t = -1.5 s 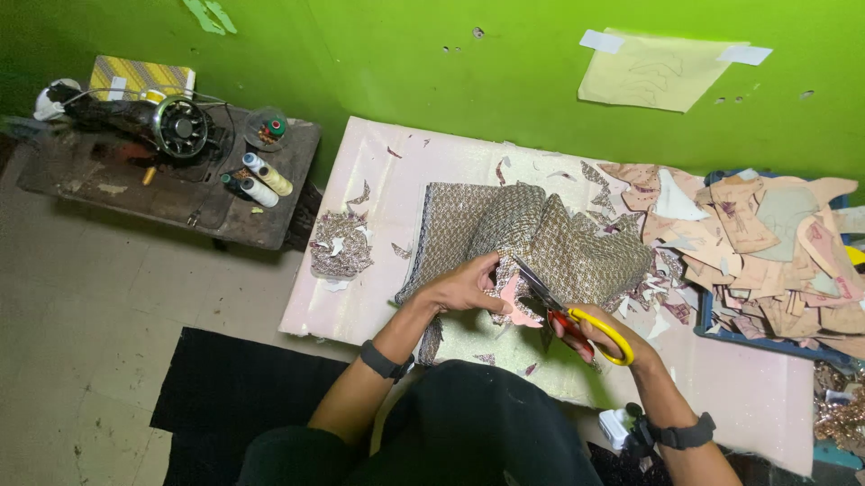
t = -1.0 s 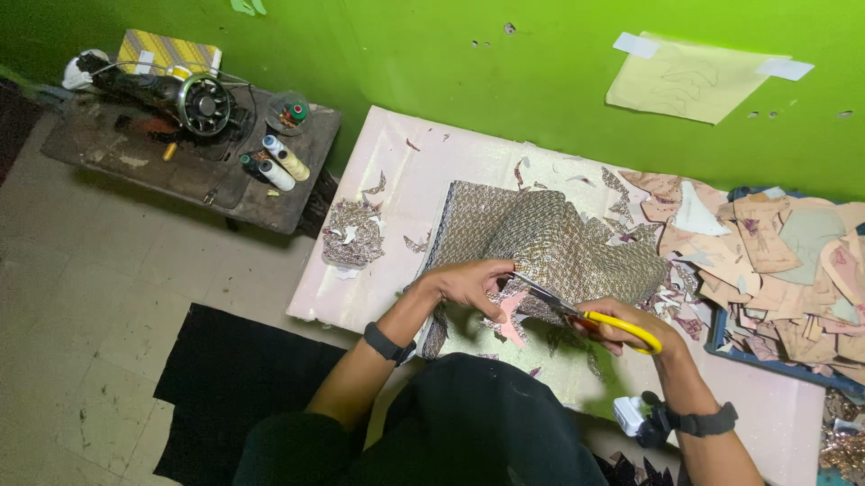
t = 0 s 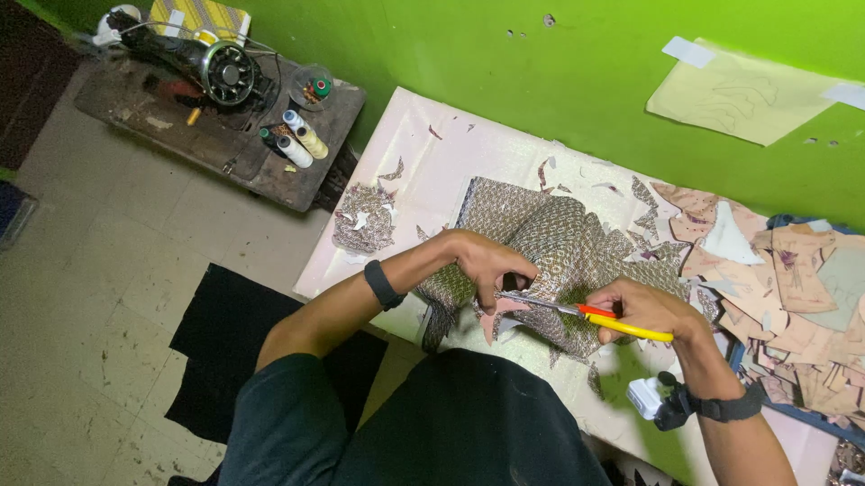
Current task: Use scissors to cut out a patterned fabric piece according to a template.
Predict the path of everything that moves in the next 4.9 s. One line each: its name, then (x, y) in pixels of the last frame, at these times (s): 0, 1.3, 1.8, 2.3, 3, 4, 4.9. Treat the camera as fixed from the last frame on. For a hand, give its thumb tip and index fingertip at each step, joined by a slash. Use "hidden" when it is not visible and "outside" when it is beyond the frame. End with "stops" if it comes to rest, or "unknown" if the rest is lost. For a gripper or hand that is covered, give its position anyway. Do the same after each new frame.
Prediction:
yellow and red handled scissors: (578, 311) (554, 313) (549, 288) (511, 334) (545, 273) outside outside
pink template with fabric cutout: (497, 313) (500, 308) (459, 307) (392, 282) (468, 263) (786, 380) (786, 330)
brown patterned fabric sheet: (557, 254) (556, 260) (546, 259) (531, 277) (538, 219) stops
left hand: (486, 314)/(512, 291) (493, 308)/(527, 280) (451, 309)/(473, 277) (378, 297)/(401, 274) (461, 269)/(457, 234) (796, 399)/(790, 365) (776, 322)/(759, 316)
right hand: (591, 349)/(614, 327) (563, 333)/(566, 334) (539, 318)/(547, 316) (484, 353)/(521, 350) (522, 286)/(533, 290) (820, 390)/outside (818, 334)/outside

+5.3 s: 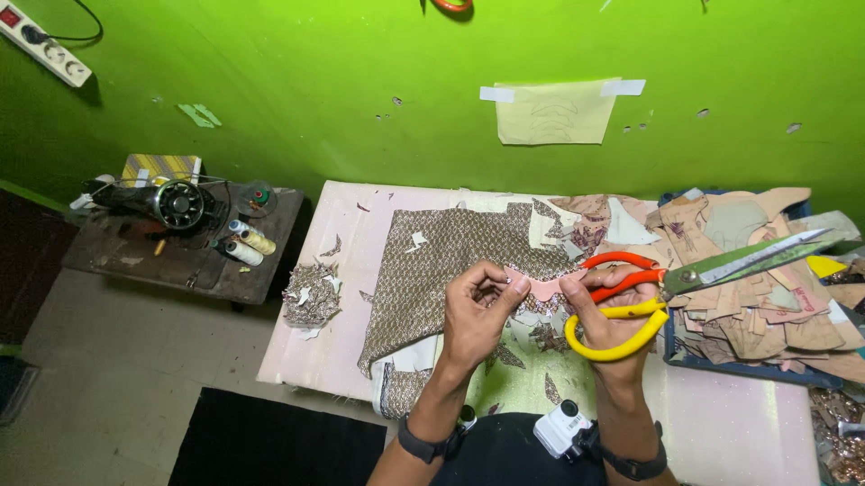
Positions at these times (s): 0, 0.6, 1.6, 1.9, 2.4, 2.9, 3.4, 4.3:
yellow and red handled scissors: (666, 283) (603, 281) (628, 275) (627, 278) (622, 282) (609, 289) (608, 286) (549, 334)
pink template with fabric cutout: (542, 289) (532, 315) (534, 296) (534, 301) (533, 307) (532, 310) (530, 296) (499, 267)
left hand: (524, 285)/(517, 289) (531, 323)/(533, 290) (523, 306)/(531, 284) (524, 304)/(516, 276) (528, 303)/(530, 290) (528, 311)/(528, 300) (532, 311)/(528, 291) (508, 280)/(495, 264)
right hand: (567, 287)/(607, 280) (546, 308)/(572, 294) (548, 307)/(577, 289) (548, 306)/(579, 289) (545, 309)/(572, 293) (543, 313)/(569, 300) (545, 309)/(573, 299) (545, 360)/(541, 354)

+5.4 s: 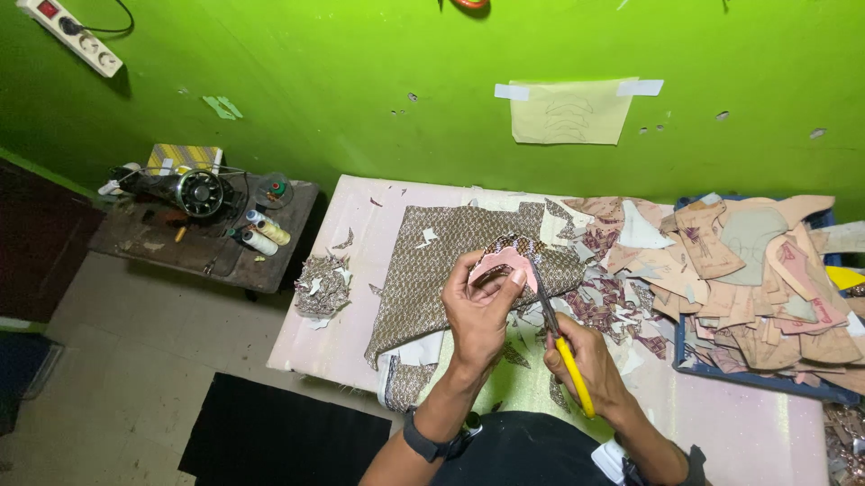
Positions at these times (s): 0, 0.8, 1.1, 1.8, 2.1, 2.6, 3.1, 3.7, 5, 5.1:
yellow and red handled scissors: (553, 325) (553, 324) (553, 324) (560, 326) (562, 327) (567, 324) (582, 307) (609, 296) (562, 336) (562, 337)
pink template with fabric cutout: (508, 259) (514, 265) (516, 266) (520, 269) (520, 269) (527, 276) (531, 284) (547, 304) (524, 284) (525, 284)
left hand: (518, 275)/(502, 257) (524, 280)/(505, 261) (525, 279)/(503, 259) (528, 286)/(510, 261) (528, 287)/(511, 261) (535, 293)/(525, 269) (536, 304)/(525, 273) (549, 314)/(546, 295) (528, 289)/(525, 277) (528, 289)/(525, 277)
right hand: (543, 353)/(554, 350) (543, 353)/(549, 344) (547, 352)/(544, 348) (552, 351)/(551, 346) (555, 354)/(558, 353) (556, 350)/(560, 353) (557, 332)/(568, 338) (561, 313)/(581, 308) (552, 360)/(563, 359) (551, 360)/(562, 359)

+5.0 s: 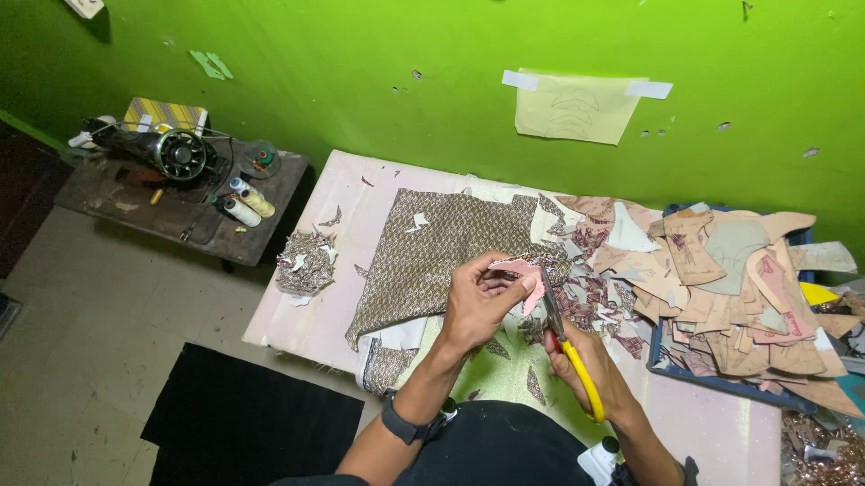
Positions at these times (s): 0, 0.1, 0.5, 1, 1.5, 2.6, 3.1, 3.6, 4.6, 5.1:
yellow and red handled scissors: (558, 332) (559, 332) (561, 333) (563, 334) (559, 330) (579, 315) (605, 306) (591, 308) (551, 338) (555, 332)
pink template with fabric cutout: (527, 277) (528, 277) (530, 278) (537, 284) (537, 284) (505, 269) (538, 311) (523, 292) (501, 274) (518, 288)
left hand: (531, 282)/(528, 270) (531, 282)/(528, 270) (533, 284)/(528, 271) (539, 292)/(535, 277) (540, 290)/(539, 276) (507, 273)/(509, 258) (538, 320)/(539, 306) (527, 291)/(525, 285) (502, 270)/(499, 268) (518, 285)/(518, 277)
right hand: (549, 355)/(556, 354) (548, 355)/(555, 354) (557, 360)/(558, 356) (558, 358)/(548, 346) (560, 360)/(541, 344) (563, 334)/(559, 331) (554, 318)/(575, 315) (553, 318)/(569, 314) (547, 347)/(549, 365) (552, 341)/(550, 357)

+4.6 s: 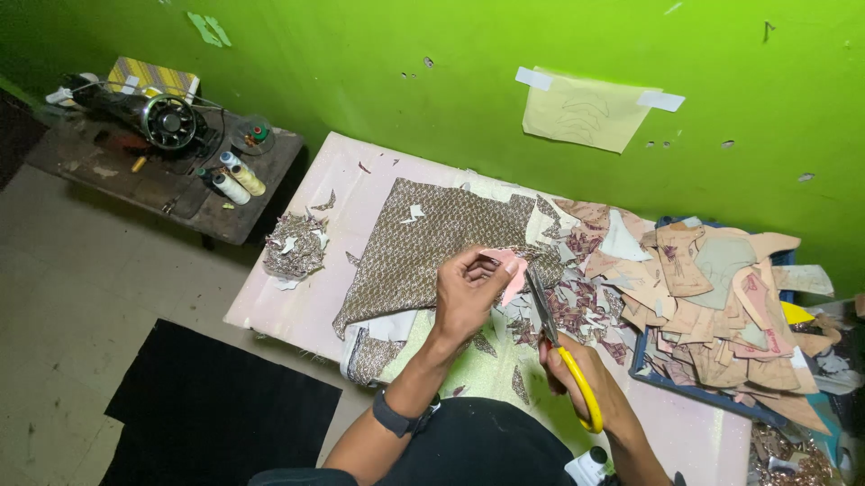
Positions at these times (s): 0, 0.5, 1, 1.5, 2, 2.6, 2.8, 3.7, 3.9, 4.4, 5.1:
yellow and red handled scissors: (551, 337) (558, 332) (563, 338) (561, 337) (564, 341) (563, 344) (561, 340) (566, 350) (565, 350) (561, 347) (582, 319)
pink template with fabric cutout: (511, 270) (527, 286) (525, 289) (530, 293) (527, 293) (526, 298) (528, 300) (525, 308) (524, 308) (529, 308) (533, 309)
left hand: (512, 266)/(509, 264) (528, 283)/(528, 274) (529, 288)/(531, 279) (532, 289)/(535, 284) (526, 291)/(526, 284) (528, 299)/(523, 290) (531, 300)/(531, 287) (529, 308)/(520, 302) (527, 309)/(517, 303) (533, 310)/(532, 298) (538, 311)/(534, 300)
right hand: (548, 346)/(547, 365) (555, 341)/(549, 356) (559, 349)/(562, 367) (569, 350)/(557, 366) (562, 351)/(562, 369) (564, 359)/(559, 365) (578, 357)/(551, 368) (567, 373)/(563, 366) (562, 373)/(566, 366) (562, 371)/(551, 362) (557, 341)/(558, 340)

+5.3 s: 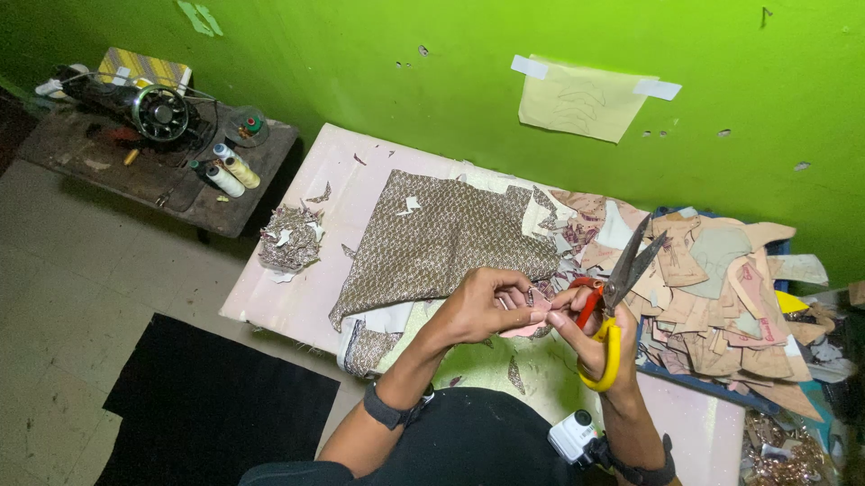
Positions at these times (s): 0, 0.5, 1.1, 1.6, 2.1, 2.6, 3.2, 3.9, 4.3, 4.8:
yellow and red handled scissors: (610, 298) (602, 303) (561, 337) (557, 332) (556, 334) (559, 339) (554, 332) (527, 350) (518, 352) (513, 375)
pink template with fabric cutout: (534, 313) (534, 311) (526, 291) (525, 291) (524, 293) (520, 297) (526, 300) (475, 311) (458, 326) (392, 350)
left hand: (538, 317)/(531, 303) (540, 299)/(538, 292) (530, 284)/(524, 269) (529, 284)/(523, 273) (529, 286)/(520, 275) (525, 289)/(519, 281) (531, 293)/(522, 283) (466, 299)/(466, 297) (455, 314)/(445, 309) (392, 342)/(389, 336)
right hand: (554, 317)/(576, 307) (551, 312)/(572, 308) (553, 348)/(550, 354) (555, 345)/(549, 357) (557, 347)/(549, 361) (553, 351)/(558, 366) (553, 350)/(548, 361) (542, 372)/(547, 352) (534, 376)/(537, 357) (452, 360)/(461, 351)

